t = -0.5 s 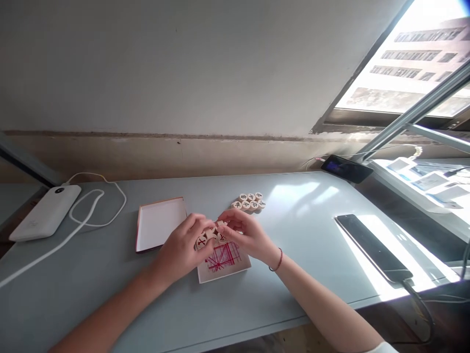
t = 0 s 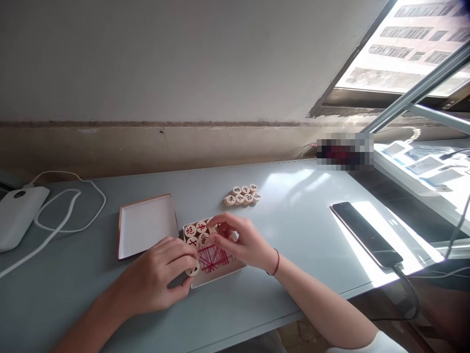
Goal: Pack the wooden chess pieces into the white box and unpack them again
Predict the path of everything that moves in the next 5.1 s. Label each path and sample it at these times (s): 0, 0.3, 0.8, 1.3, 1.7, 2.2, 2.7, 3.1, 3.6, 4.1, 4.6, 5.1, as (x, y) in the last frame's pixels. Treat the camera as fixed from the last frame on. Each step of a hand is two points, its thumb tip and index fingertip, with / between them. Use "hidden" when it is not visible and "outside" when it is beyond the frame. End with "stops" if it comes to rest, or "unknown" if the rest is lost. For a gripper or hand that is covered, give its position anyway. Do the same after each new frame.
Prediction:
round wooden chess piece: (212, 231) (213, 232) (206, 241) (206, 249) (196, 258) (193, 258) (195, 251) (196, 244) (196, 244) hidden hidden hidden
round wooden chess piece: (236, 190) (236, 190) (236, 190) (236, 190) (236, 190) (236, 190) (237, 189) (237, 188) (218, 210) (223, 218) (215, 241) (212, 239)
round wooden chess piece: (193, 269) (191, 271) (194, 265) (198, 260) hidden hidden hidden hidden hidden hidden hidden hidden
left hand: (189, 267)/(195, 273) (188, 267)/(201, 268) (194, 265)/(202, 266) (193, 264)/(196, 268) (181, 249)/(187, 251) (185, 252)/(187, 258) (219, 288)/(214, 283) (214, 263)/(212, 270) (213, 238)/(208, 210) (205, 244)/(208, 246) (201, 240)/(200, 243) (198, 241)/(201, 242)
right hand: (212, 238)/(211, 231) (216, 237)/(212, 230) (210, 246)/(207, 240) (211, 254)/(201, 251) (207, 260)/(198, 259) (207, 259)/(204, 265) (236, 194)/(235, 194) (232, 193)/(234, 192) (214, 214)/(212, 205) (221, 220)/(220, 218) (219, 243)/(208, 240) (219, 241)/(215, 241)

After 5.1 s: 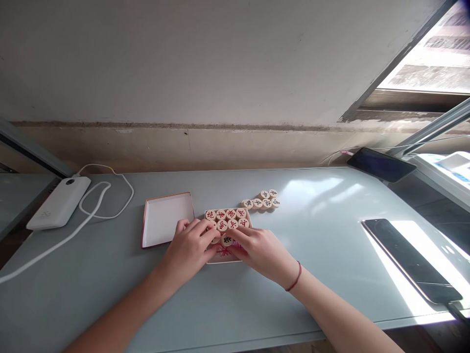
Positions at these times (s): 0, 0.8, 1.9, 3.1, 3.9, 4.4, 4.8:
round wooden chess piece: (264, 194) (267, 189) (233, 227) (235, 236) (233, 230) stops
round wooden chess piece: (273, 193) (273, 193) (273, 193) (273, 193) (276, 191) (273, 185) (237, 222)
left hand: (214, 240)/(217, 241) (213, 233)/(214, 238) (223, 239)/(229, 231) (226, 248)/(227, 241) (231, 258)/(228, 259) (229, 250)/(227, 252) (236, 233)/(239, 211)
right hand: (234, 242)/(230, 242) (258, 193)/(260, 189) (232, 227)/(228, 224) (241, 239)/(236, 244) (270, 190)/(275, 194) (268, 185)/(269, 189) (232, 227)/(233, 227)

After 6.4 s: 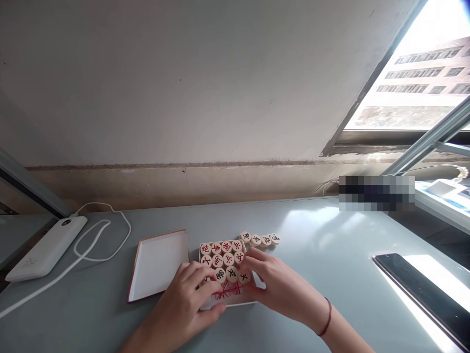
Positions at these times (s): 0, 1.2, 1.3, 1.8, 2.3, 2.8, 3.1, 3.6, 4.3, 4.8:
round wooden chess piece: (246, 236) (232, 250) (221, 272) (229, 268) (220, 283) (207, 297) (206, 294) (206, 294) hidden hidden
round wooden chess piece: (256, 239) (256, 239) (256, 239) (256, 239) (256, 239) (256, 239) (256, 239) (240, 251) (239, 263) (237, 269)
round wooden chess piece: hidden (228, 251) (215, 273) (208, 297) (210, 301) hidden hidden hidden hidden hidden
round wooden chess piece: hidden hidden hidden hidden hidden hidden hidden (235, 253) (224, 297) (225, 295)
left hand: (220, 299)/(219, 294) (215, 294)/(217, 268) (211, 292)/(215, 263) (204, 298)/(212, 298) (209, 313)/(214, 302) (206, 304)/(214, 284) (220, 321)/(227, 297) (215, 288)/(219, 266) (225, 300)/(221, 304) (223, 299)/(223, 303)
right hand: (253, 284)/(246, 283) (232, 255)/(225, 244) (218, 283)/(209, 272) (224, 274)/(221, 268) (229, 292)/(214, 286) (215, 304)/(214, 312) (258, 248)/(248, 234) (239, 258)/(237, 250) (237, 269)/(236, 263) (234, 278)/(232, 270)

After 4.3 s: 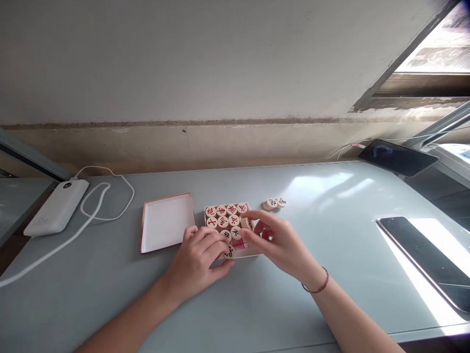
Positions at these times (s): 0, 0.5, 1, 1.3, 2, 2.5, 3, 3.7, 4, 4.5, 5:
round wooden chess piece: (245, 224) (243, 228) (234, 249) (231, 249) hidden hidden hidden hidden hidden hidden hidden
round wooden chess piece: (272, 202) (272, 202) (272, 202) (272, 202) (271, 203) (246, 227) (255, 215) (252, 242) (241, 247) hidden hidden
round wooden chess piece: (282, 201) (282, 201) (282, 201) (282, 201) (282, 201) (282, 201) (282, 201) (282, 201) (282, 201) (281, 204) (250, 234)
round wooden chess piece: hidden hidden hidden hidden hidden (241, 231) (244, 247) (239, 249) hidden hidden hidden
left hand: (230, 254)/(227, 257) (228, 253)/(228, 255) (227, 254)/(224, 247) (227, 254)/(227, 244) (232, 260)/(233, 248) (246, 234)/(248, 216) (242, 249)/(240, 255) (244, 255)/(236, 245) (242, 251)/(240, 240) (245, 254)/(246, 247) (245, 235)/(248, 225)
right hand: (244, 229)/(241, 223) (240, 236)/(237, 229) (230, 259)/(234, 253) (232, 260)/(226, 258) (270, 207)/(263, 200) (242, 230)/(238, 225) (253, 220)/(250, 215) (255, 250)/(251, 242) (245, 249)/(253, 255) (277, 207)/(273, 202) (247, 240)/(238, 235)

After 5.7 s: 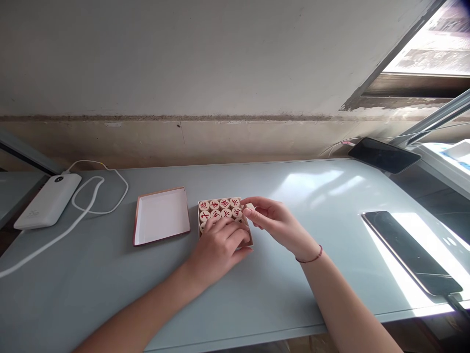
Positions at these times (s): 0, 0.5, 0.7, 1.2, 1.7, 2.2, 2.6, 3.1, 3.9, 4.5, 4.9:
Chinese chess box lid: (162, 216) (162, 216) (162, 216) (162, 216) (162, 216) (162, 216) (162, 216) (162, 216) (214, 185) (222, 201) (224, 211)
round wooden chess piece: (248, 209) (247, 212) (247, 211) (254, 207) (251, 209) (251, 210) (255, 225) (244, 231) stops
left hand: (248, 245)/(244, 246) (239, 237)/(245, 237) (246, 238)/(244, 234) (248, 241)/(249, 242) (244, 242)/(255, 243) (245, 244)/(255, 247) (240, 245)/(240, 239) (232, 237)/(227, 224) (181, 195)/(191, 199) (193, 194)/(196, 186) (199, 211)/(200, 209)
right hand: (244, 210)/(238, 207) (243, 213)/(238, 208) (243, 212)/(238, 209) (249, 207)/(242, 205) (245, 210)/(240, 207) (246, 210)/(239, 207) (252, 233)/(250, 226) (249, 237)/(240, 235) (252, 206)/(254, 182) (245, 203)/(243, 192) (244, 207)/(239, 194)

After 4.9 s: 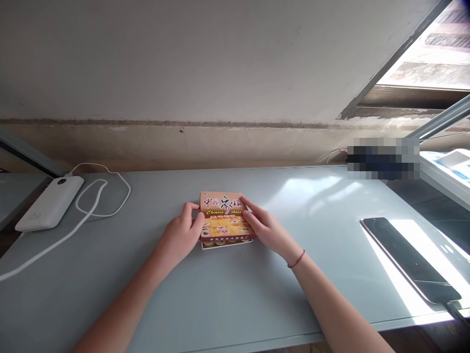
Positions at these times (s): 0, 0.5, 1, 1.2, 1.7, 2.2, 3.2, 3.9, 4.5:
Chinese chess box lid: (225, 215) (220, 211) (221, 223) (221, 223) (221, 206) stops
white box: (226, 227) (226, 227) (226, 227) (222, 228) (220, 212) hidden hidden hidden hidden
left hand: (201, 214)/(201, 213) (197, 217)/(196, 201) (201, 227)/(203, 209) (203, 232)/(204, 210) (198, 212)/(200, 201) (188, 187)/(187, 197) (189, 190)/(186, 199) (188, 194)/(188, 200) (188, 194)/(188, 201)

